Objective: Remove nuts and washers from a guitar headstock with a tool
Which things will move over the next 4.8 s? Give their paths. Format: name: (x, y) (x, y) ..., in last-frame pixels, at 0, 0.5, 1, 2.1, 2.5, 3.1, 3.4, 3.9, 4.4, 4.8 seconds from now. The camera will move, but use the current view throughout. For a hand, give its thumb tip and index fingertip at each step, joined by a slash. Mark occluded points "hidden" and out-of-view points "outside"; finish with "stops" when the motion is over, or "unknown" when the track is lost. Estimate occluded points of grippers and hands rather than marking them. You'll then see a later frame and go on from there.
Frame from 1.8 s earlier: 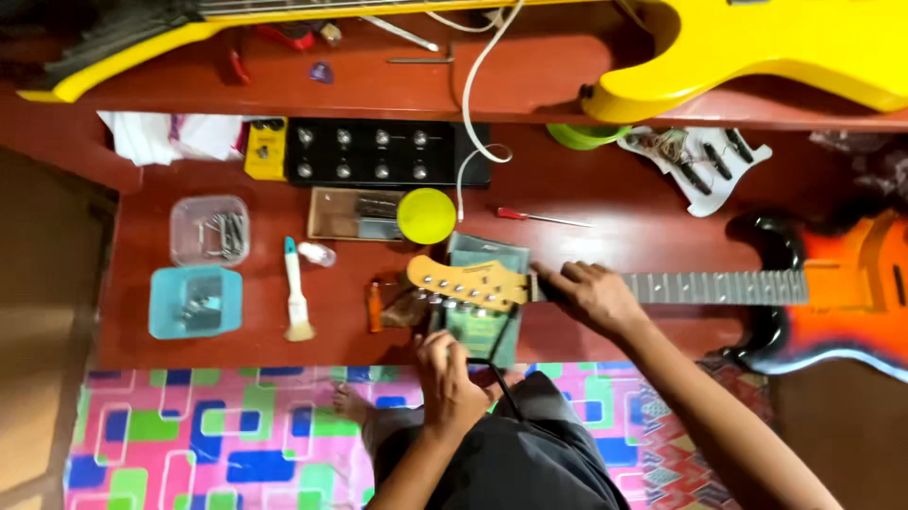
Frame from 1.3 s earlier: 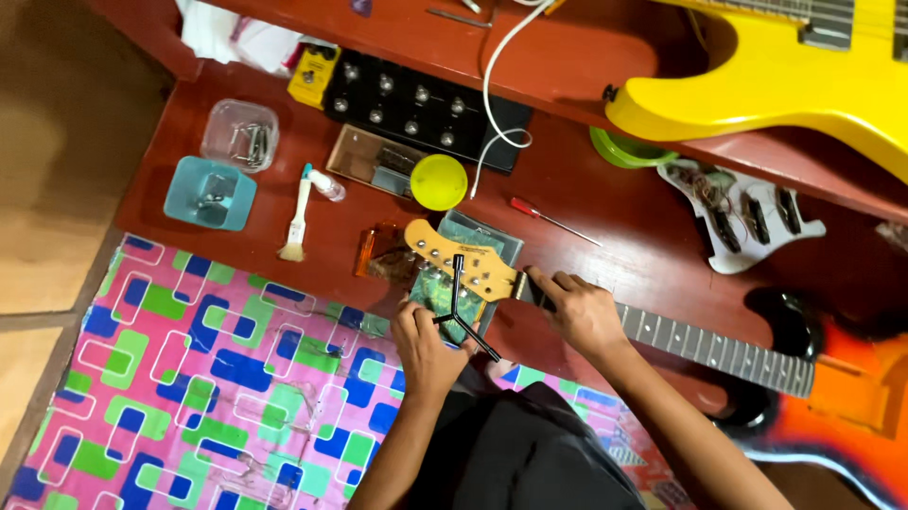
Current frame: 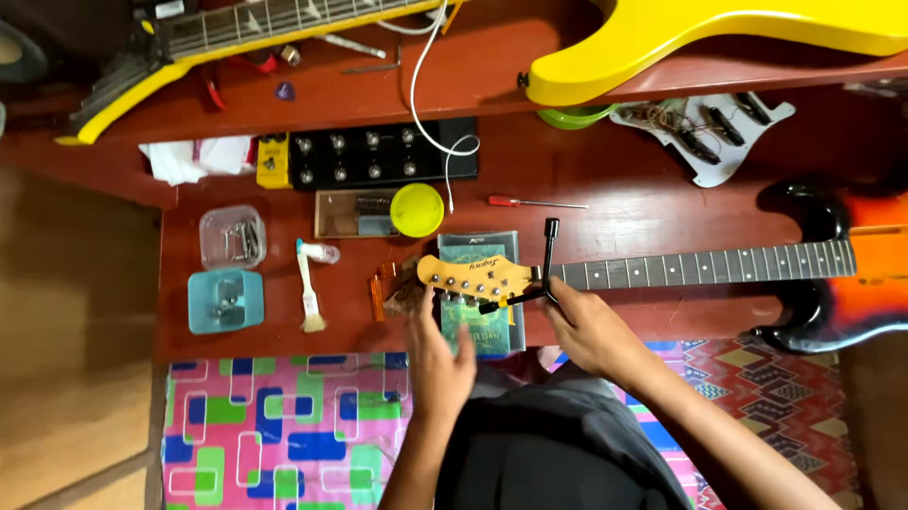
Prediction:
black Y-shaped socket wrench: (545, 290) (508, 284) (491, 288) (501, 273) (499, 292) (462, 253) (493, 249) (476, 237) (497, 274) (451, 275)
left hand: (462, 322)/(427, 288) (448, 266)/(467, 246) (474, 234)/(464, 263) (459, 268)/(459, 283) (462, 250)/(483, 226) (492, 271)/(487, 233) (513, 246)/(518, 243) (472, 279)/(485, 281) (459, 243)/(485, 225) (521, 315)/(503, 284)
right hand: (542, 301)/(559, 310) (518, 306)/(524, 304) (512, 287)/(513, 286) (520, 300)/(516, 291) (546, 286)/(533, 278) (465, 267)/(480, 215) (511, 321)/(508, 294) (477, 248)/(484, 260) (531, 275)/(546, 277) (453, 271)/(464, 259)

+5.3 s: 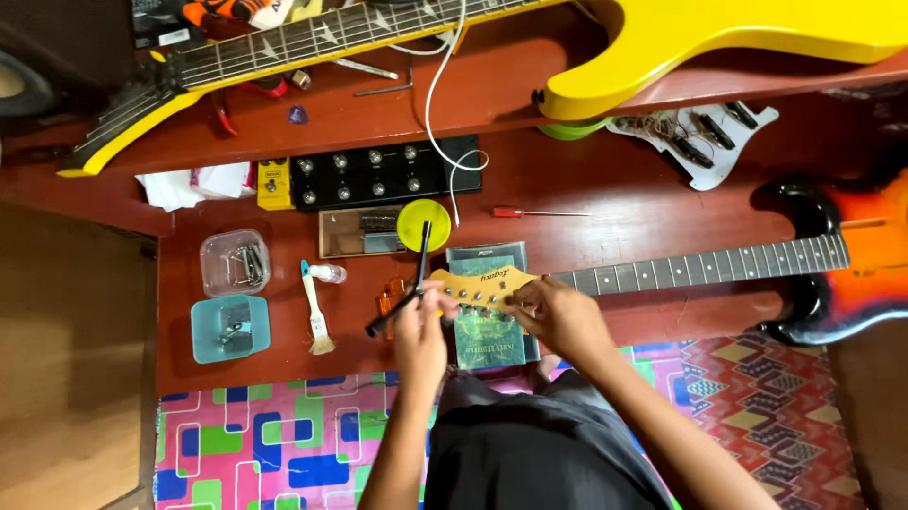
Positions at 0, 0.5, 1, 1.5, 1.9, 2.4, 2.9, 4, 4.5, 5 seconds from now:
black Y-shaped socket wrench: (417, 290) (386, 327) (441, 301) (411, 314) (398, 278) (402, 269) stops
left hand: (431, 294)/(446, 286) (392, 334)/(410, 331) (448, 314)/(460, 311) (410, 320)/(412, 317) (398, 284)/(401, 286) (405, 278)/(403, 279) (527, 333)/(500, 329) (511, 318)/(500, 317) stops
right hand: (512, 314)/(517, 303) (501, 304)/(517, 311) (504, 303)/(511, 290) (506, 311)/(507, 288) (506, 308)/(514, 290) (507, 308)/(508, 293) (504, 309)/(510, 294) (515, 310)/(508, 302) (507, 299)/(494, 295) (518, 303)/(525, 294)

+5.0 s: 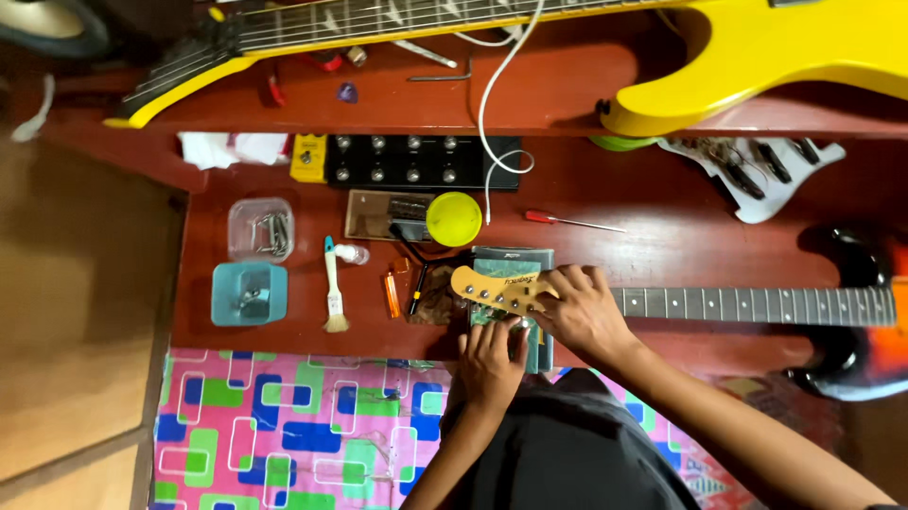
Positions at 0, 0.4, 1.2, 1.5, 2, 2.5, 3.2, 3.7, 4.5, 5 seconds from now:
small metal nut with washer: hidden hidden hidden hidden hidden hidden (519, 308) (534, 320) (371, 361) (291, 333)
left hand: (528, 328)/(518, 322) (526, 331)/(517, 323) (522, 327)/(511, 326) (521, 328)/(512, 325) (521, 325)/(513, 321) (515, 317)/(510, 305) (523, 315)/(517, 315) (531, 325)/(532, 319) (370, 371)/(368, 369) (275, 336)/(286, 331)
right hand: (535, 313)/(545, 305) (528, 314)/(535, 310) (529, 313)/(535, 313) (528, 318)/(526, 313) (524, 316)/(513, 307) (532, 319)/(521, 303) (529, 318)/(517, 310) (537, 331)/(556, 329) (377, 363)/(386, 377) (292, 337)/(303, 340)

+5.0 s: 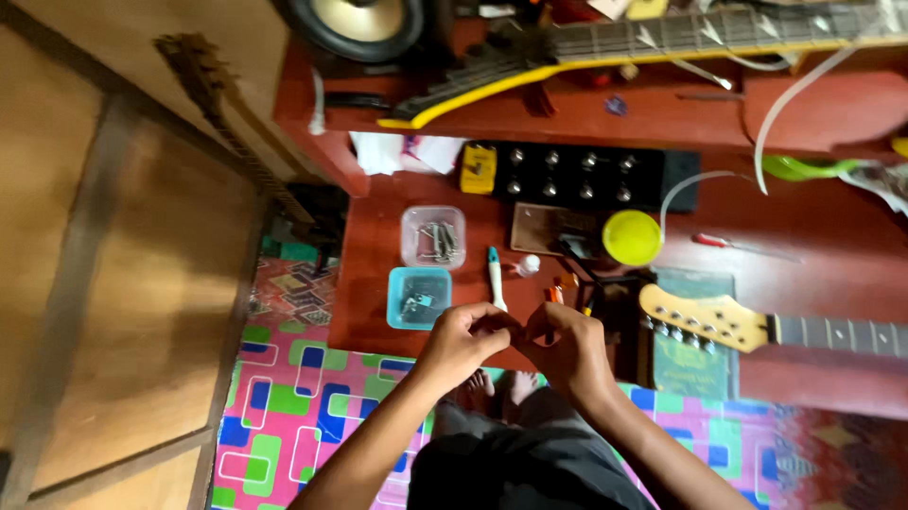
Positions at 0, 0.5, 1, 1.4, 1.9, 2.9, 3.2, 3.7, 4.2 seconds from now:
black Y-shaped socket wrench: (594, 280) (594, 280) (594, 280) (594, 280) (594, 280) (598, 289) (609, 279) (656, 338) (708, 324)
small metal nut with washer: (521, 333) (442, 353) (391, 341) hidden hidden hidden hidden hidden hidden
chrome tuning peg: hidden hidden hidden hidden hidden (718, 346) (718, 346) (718, 346) (737, 357)
left hand: (511, 335)/(520, 331) (435, 362)/(441, 352) (391, 348)/(390, 343) (377, 309)/(378, 303) (381, 337)/(381, 342) (577, 354)/(581, 340) (584, 344)/(594, 319) (626, 355)/(657, 314) (726, 331)/(734, 319)
right hand: (512, 338)/(531, 341) (443, 357)/(456, 358) (388, 348)/(388, 344) (427, 295)/(426, 301) (476, 297)/(477, 287) (583, 323)/(590, 325) (596, 314)/(599, 318) (655, 387)/(656, 377) (727, 376)/(732, 354)

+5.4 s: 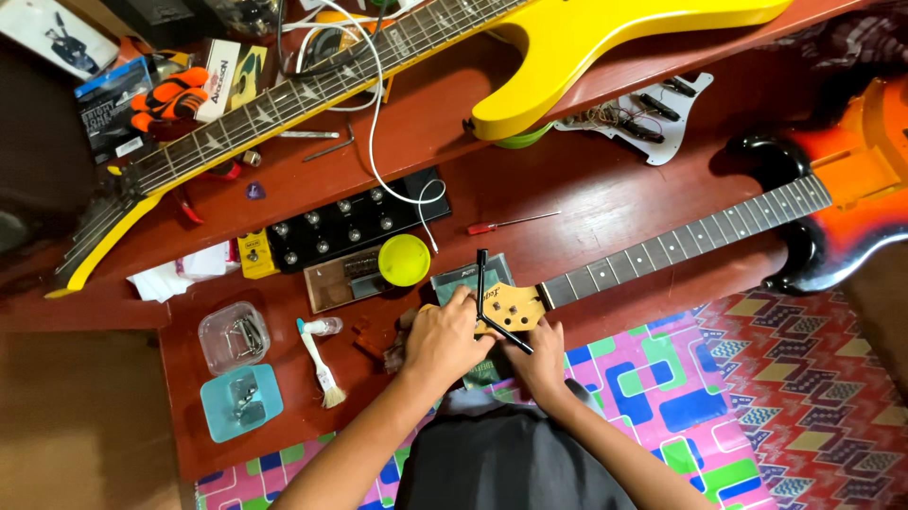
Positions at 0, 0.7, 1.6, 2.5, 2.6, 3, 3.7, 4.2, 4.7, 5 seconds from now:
black Y-shaped socket wrench: (480, 316) (448, 337) outside (486, 307) (474, 308) (457, 315) (453, 315) (465, 324) (442, 296) (470, 307)
chrome tuning peg: hidden (545, 348) (254, 394) hidden hidden hidden hidden hidden hidden hidden
left hand: (488, 338)/(473, 305) (470, 334)/(455, 302) outside/(210, 504) (461, 338)/(458, 320) (467, 328)/(465, 316) (409, 326)/(427, 302) (421, 274)/(438, 288) (427, 304)/(438, 318) (512, 329)/(529, 348) (513, 340)/(535, 362)
right hand: (498, 341)/(512, 334) (535, 353)/(533, 342) (246, 401)/(258, 402) (502, 324)/(503, 312) (490, 323)/(494, 313) (489, 331)/(493, 324) (483, 320)/(483, 305) (491, 287)/(478, 292) (402, 305)/(412, 257) (487, 311)/(488, 316)

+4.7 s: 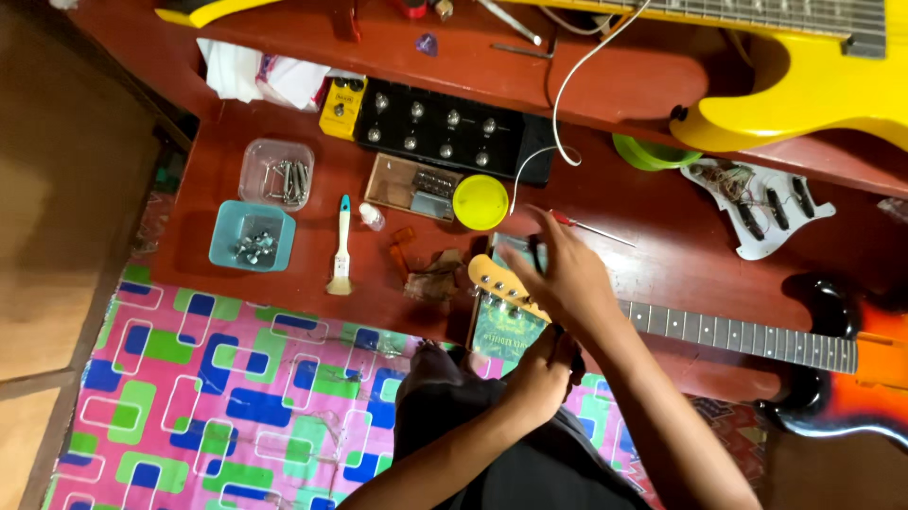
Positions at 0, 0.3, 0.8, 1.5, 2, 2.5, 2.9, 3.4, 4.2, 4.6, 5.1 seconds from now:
black Y-shaped socket wrench: (542, 266) (562, 292) (566, 300) (553, 286) (543, 262) (572, 286) (560, 291) (564, 304) (521, 294) (559, 281) (480, 268)
left hand: (571, 332)/(574, 357) (570, 342)/(577, 373) (535, 273)/(555, 235) (547, 268)/(550, 265) (555, 307)/(541, 278) (549, 313)/(567, 291) (532, 308)/(564, 292) (550, 293)/(556, 280) (503, 251)/(526, 234) (576, 317)/(555, 263) (492, 272)/(508, 265)
right hand: (500, 252)/(525, 213) (564, 303)/(560, 308) (569, 266)/(569, 257) (593, 284)/(587, 298) (530, 265)/(546, 265) (572, 302)/(570, 310) (551, 342)/(553, 299) (566, 287)/(574, 293) (550, 338)/(538, 319) (539, 231)/(536, 226) (581, 278)/(574, 264)

